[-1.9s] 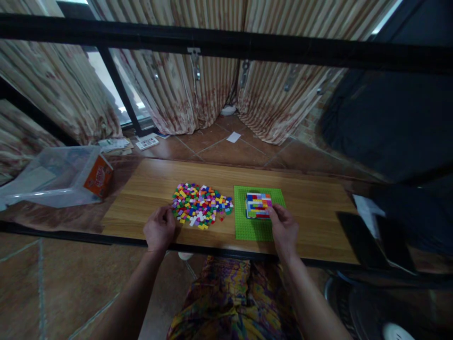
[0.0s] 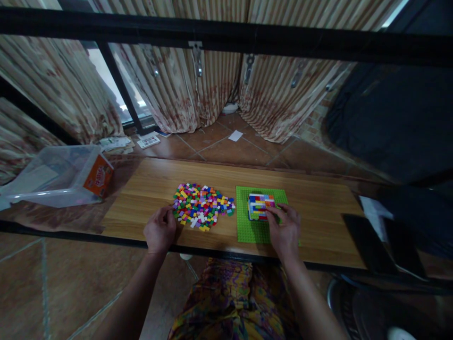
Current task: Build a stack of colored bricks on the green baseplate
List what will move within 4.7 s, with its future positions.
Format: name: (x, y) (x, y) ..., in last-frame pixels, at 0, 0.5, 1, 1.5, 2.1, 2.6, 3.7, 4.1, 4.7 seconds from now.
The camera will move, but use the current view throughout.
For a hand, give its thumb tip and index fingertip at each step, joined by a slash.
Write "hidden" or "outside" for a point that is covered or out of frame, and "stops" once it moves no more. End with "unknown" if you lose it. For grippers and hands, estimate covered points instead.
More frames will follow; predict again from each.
right hand: (268, 212)/(267, 209) (269, 211)/(271, 206) (270, 207)/(271, 203) (270, 207)/(271, 204) (223, 214)/(219, 211) (229, 213)/(225, 210) (268, 214)/(268, 211) stops

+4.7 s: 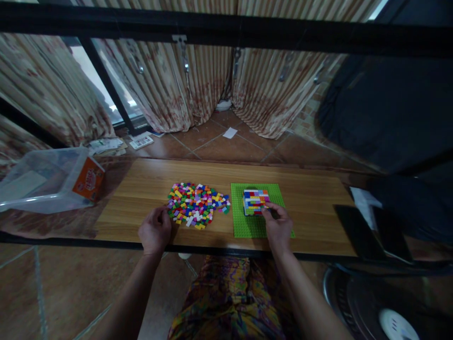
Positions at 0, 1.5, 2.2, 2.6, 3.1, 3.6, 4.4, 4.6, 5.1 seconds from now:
small teal brick: (225, 211) (222, 213) (225, 239) (227, 239) hidden hidden hidden hidden hidden
small blue brick: hidden hidden hidden (224, 204) (224, 204) (225, 200) (243, 203) (266, 212) (258, 211)
left hand: (166, 212)/(167, 210) (166, 213)/(169, 211) (226, 241)/(230, 236) (231, 240)/(232, 240) (206, 226)/(208, 226) (198, 216)/(203, 213) (201, 233)/(200, 235) stops
right hand: (265, 209)/(265, 204) (226, 214)/(223, 212) (228, 236)/(225, 241) (232, 235)/(225, 234) (219, 215)/(214, 215) (229, 200)/(219, 200) (245, 203)/(243, 200) (265, 216)/(267, 209) (262, 210)/(260, 205)

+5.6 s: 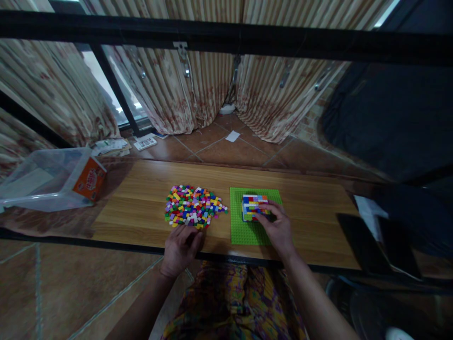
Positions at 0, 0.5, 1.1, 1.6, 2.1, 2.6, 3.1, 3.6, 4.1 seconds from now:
small yellow brick: hidden hidden hidden hidden hidden hidden (217, 202) (218, 204) (223, 214)
left hand: (200, 235)/(198, 237) (200, 236)/(198, 236) (200, 235)/(198, 237) (191, 236)/(191, 237) (145, 201)/(146, 195) (161, 195)/(163, 193) stops
right hand: (257, 213)/(259, 208) (263, 211)/(263, 205) (260, 209)/(263, 202) (277, 210)/(276, 204) (230, 233)/(224, 228) (228, 214)/(224, 209) (220, 205)/(217, 202) (220, 205)/(221, 206) (226, 210)/(223, 207)

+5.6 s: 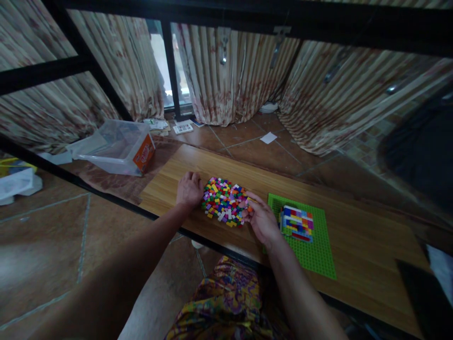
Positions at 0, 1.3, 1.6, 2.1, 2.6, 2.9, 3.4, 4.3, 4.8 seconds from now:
small orange brick: hidden (247, 204) (255, 211) (256, 212) (259, 217) (258, 220) (254, 218) (253, 212) (277, 226)
right hand: (247, 200)/(247, 193) (242, 205)/(241, 200) (254, 202)/(252, 196) (255, 212)/(255, 205) (262, 215)/(257, 215) (259, 219)/(254, 218) (258, 214)/(253, 212) (253, 198)/(250, 197) (281, 227)/(278, 226)

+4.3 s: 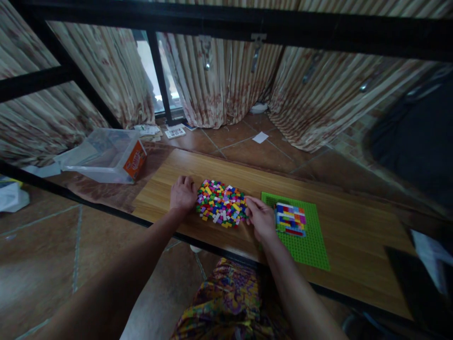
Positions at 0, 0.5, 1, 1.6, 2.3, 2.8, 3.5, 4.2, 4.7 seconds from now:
small orange brick: (248, 212) (271, 224) (287, 219) (289, 220) (287, 219) hidden hidden hidden hidden
long yellow brick: hidden hidden hidden hidden hidden hidden (237, 207) (248, 216) (303, 231)
right hand: (247, 199)/(244, 198) (274, 224)/(272, 223) (292, 222)/(290, 220) (294, 222)/(293, 217) (290, 219)/(300, 212) (309, 227)/(311, 220) (239, 209)/(237, 207) (249, 217)/(247, 217) (305, 236)/(301, 232)

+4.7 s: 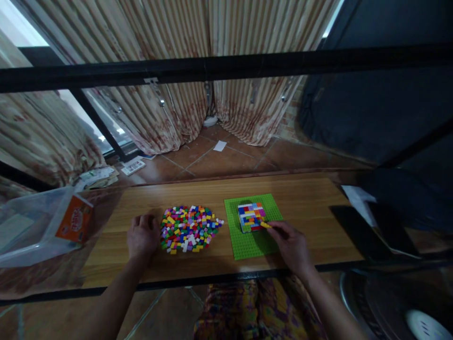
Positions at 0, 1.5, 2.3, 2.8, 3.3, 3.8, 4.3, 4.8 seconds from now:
long yellow brick: (266, 225) (262, 215) hidden hidden hidden hidden hidden hidden
small green brick: hidden hidden hidden (214, 229) (224, 239) (256, 227) (256, 226) (260, 222)
right hand: (268, 229)/(266, 226) (263, 216)/(263, 214) (271, 221)/(270, 217) (217, 233)/(212, 230) (226, 239)/(222, 238) (261, 230)/(256, 226) (258, 224)/(258, 221) (262, 224)/(266, 216)

